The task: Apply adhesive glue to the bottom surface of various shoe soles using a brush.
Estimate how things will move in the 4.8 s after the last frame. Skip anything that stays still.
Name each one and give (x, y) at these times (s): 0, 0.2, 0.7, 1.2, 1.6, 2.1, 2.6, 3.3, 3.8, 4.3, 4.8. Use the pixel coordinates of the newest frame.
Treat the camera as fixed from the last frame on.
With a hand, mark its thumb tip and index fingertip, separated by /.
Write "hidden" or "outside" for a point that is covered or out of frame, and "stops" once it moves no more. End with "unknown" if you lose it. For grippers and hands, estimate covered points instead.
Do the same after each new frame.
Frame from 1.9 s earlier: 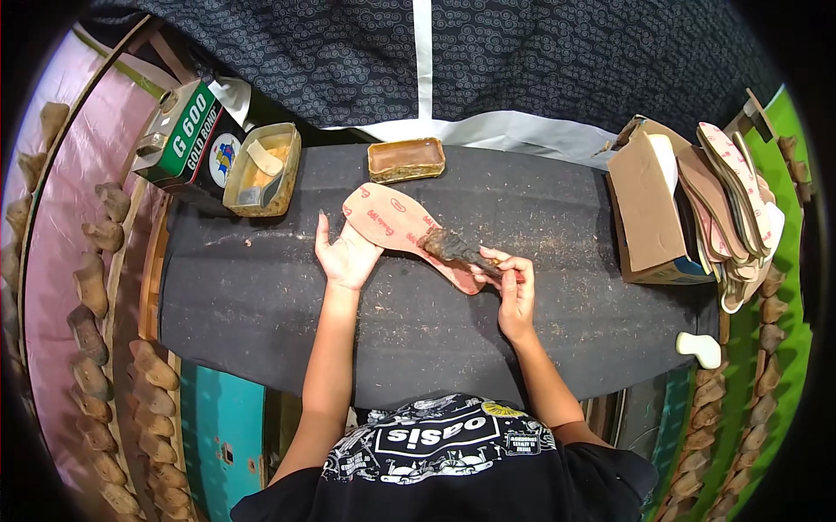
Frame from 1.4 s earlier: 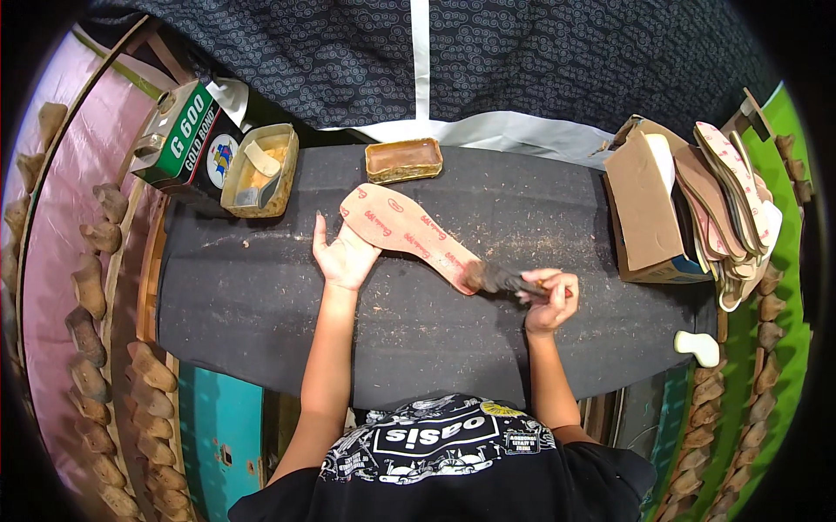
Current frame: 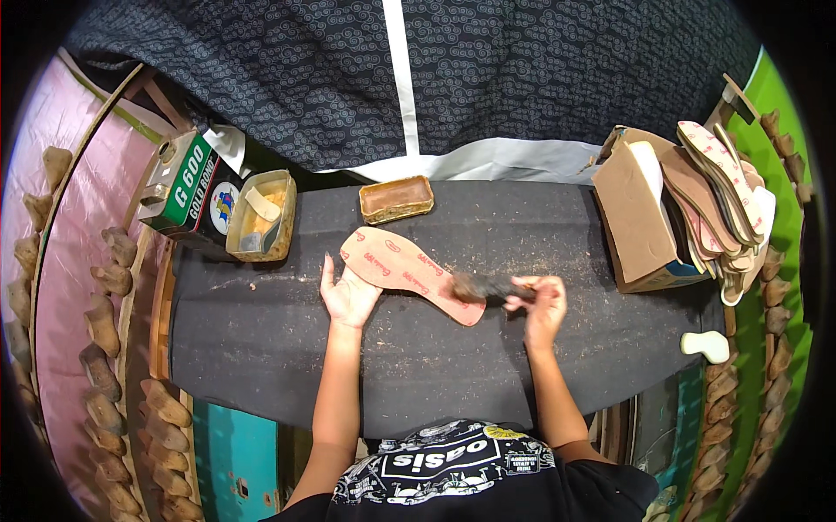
glue brush with red handle: (494, 290) (485, 283) (512, 301) (492, 327) (483, 338) (513, 316) (512, 313) (493, 287) (476, 209) (424, 185) (423, 185)
right hand: (549, 283)/(538, 287) (511, 283)/(517, 282) (528, 296)/(538, 303) (485, 341)/(504, 340) (477, 353)/(492, 357) (542, 306)/(540, 316) (547, 285)/(542, 299) (532, 280)/(530, 286) (530, 190)/(515, 195) (457, 160)/(450, 167) (452, 164)/(447, 169)

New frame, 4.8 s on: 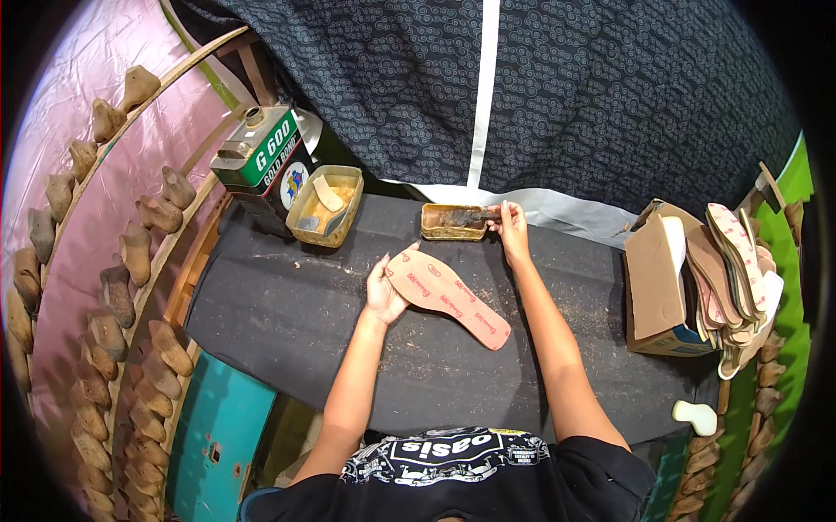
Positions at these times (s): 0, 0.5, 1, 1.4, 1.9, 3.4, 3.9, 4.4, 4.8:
tan insole with red print: (447, 292) (449, 292) (412, 317) (290, 449) outside hidden hidden hidden hidden
left hand: (388, 254)/(418, 246) (389, 254)/(412, 257) (338, 285)/(361, 282) (219, 429)/(235, 422) outside (578, 364)/(568, 342) (714, 311)/(707, 278) (698, 213)/(687, 215) (698, 192)/(684, 197)
right hand: (505, 203)/(500, 207) (517, 212)/(511, 213) (488, 259)/(465, 276) (295, 414)/(300, 438) (282, 516)/(291, 509) (636, 382)/(634, 368) (745, 336)/(748, 329) (745, 300)/(767, 289) (745, 299)/(766, 287)

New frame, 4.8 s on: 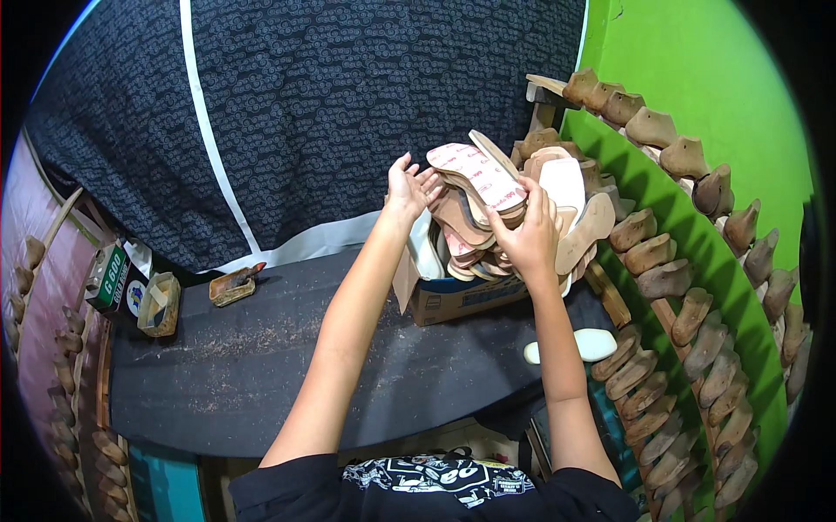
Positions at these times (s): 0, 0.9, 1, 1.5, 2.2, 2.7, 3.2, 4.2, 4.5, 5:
glue brush with red handle: (240, 275) (240, 275) (240, 275) (240, 275) (241, 276) (216, 276) (232, 275) (222, 348) (221, 369) (217, 370)
pale pink insole with red print: (479, 175) (290, 270) (271, 303) (253, 362) (255, 360) (258, 365) stops
left hand: (408, 153)/(416, 164) (196, 277)/(235, 258) (188, 313)/(221, 297) (186, 368)/(211, 353) (185, 362)/(209, 353) (198, 365)/(212, 360) stops
right hand: (496, 212)/(524, 181) (352, 315)/(355, 275) (330, 338)/(328, 302) (285, 354)/(277, 318) (264, 258)/(267, 260) (246, 262)/(246, 261) (273, 256)/(273, 259) unknown

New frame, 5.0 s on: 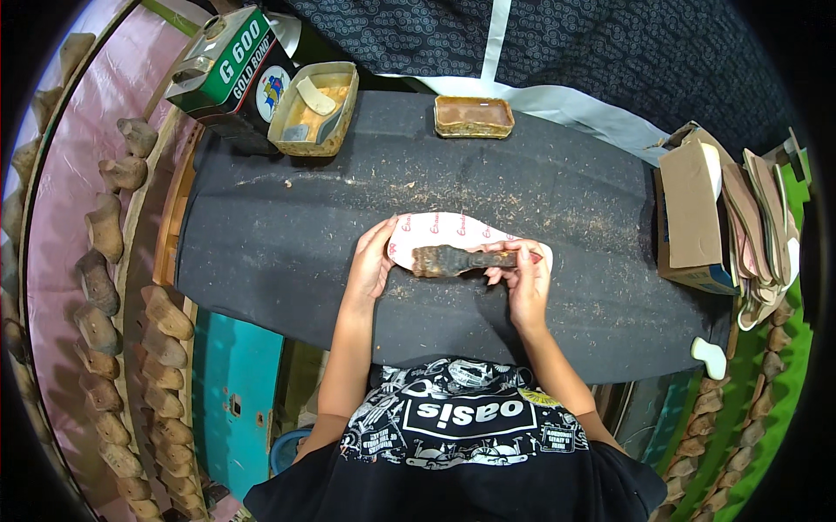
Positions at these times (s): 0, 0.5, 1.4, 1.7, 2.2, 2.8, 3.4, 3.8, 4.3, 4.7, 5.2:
glue brush with red handle: (473, 260) (489, 270) (471, 255) (512, 256) (478, 245) (532, 252) (485, 237) (529, 250) (477, 236) (536, 250) (477, 241)
right hand: (528, 250)/(511, 247) (545, 261)/(530, 259) (524, 241)/(511, 238) (566, 245)/(552, 242) (535, 235)/(515, 232) (586, 246)/(569, 243) (527, 234)/(521, 227) (563, 246)/(562, 241) (511, 227)/(511, 226) (571, 244)/(570, 242) (510, 233)/(509, 230)

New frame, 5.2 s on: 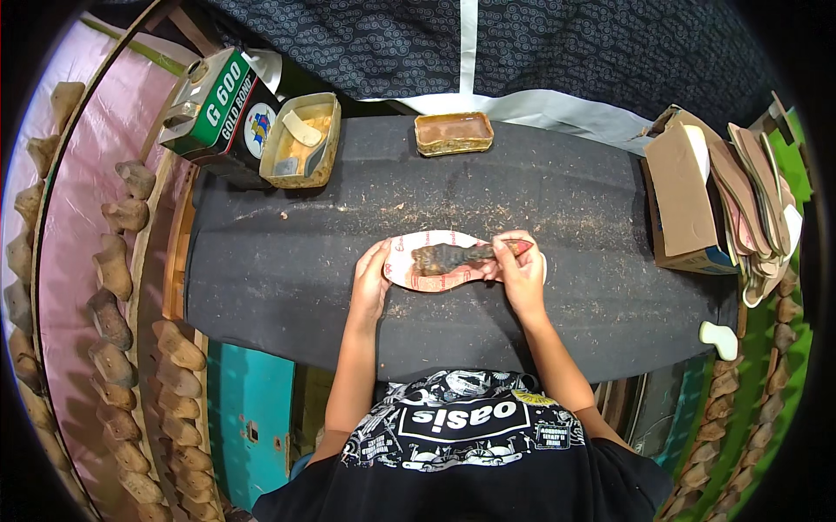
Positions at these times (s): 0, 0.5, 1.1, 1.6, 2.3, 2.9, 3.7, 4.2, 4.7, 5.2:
glue brush with red handle: (468, 254) (519, 261) (541, 263) (506, 127) (469, 105) (494, 99) (469, 234) (504, 234) (469, 231) (493, 235)
right hand: (498, 244)/(498, 241) (553, 251)/(553, 250) (567, 251)/(568, 252) (532, 112)/(534, 114) (464, 87)/(473, 83) (503, 78)/(509, 81) (506, 220)/(504, 218) (538, 222)/(536, 220) (499, 221)/(497, 218) (528, 222)/(525, 221)

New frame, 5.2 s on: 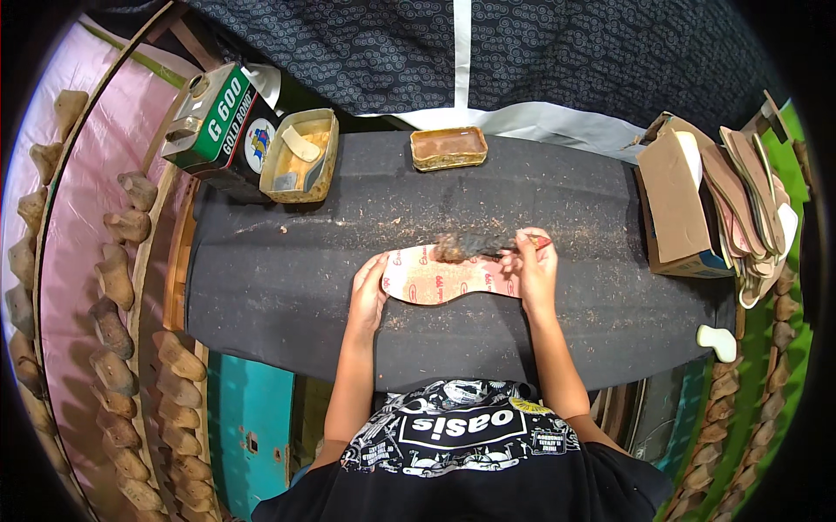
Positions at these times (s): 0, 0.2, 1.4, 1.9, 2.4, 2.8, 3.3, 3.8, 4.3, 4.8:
glue brush with red handle: (489, 248) (465, 245) (499, 250) (538, 261) (514, 255) (553, 264) (514, 270) (554, 275) (522, 282) (562, 283)
right hand: (523, 234)/(520, 233) (495, 233)/(496, 231) (531, 235)/(531, 236) (565, 246)/(566, 247) (537, 240)/(539, 241) (574, 249)/(575, 250) (531, 256)/(534, 257) (571, 264)/(574, 265) (540, 273)/(544, 273) (578, 274)/(581, 276)

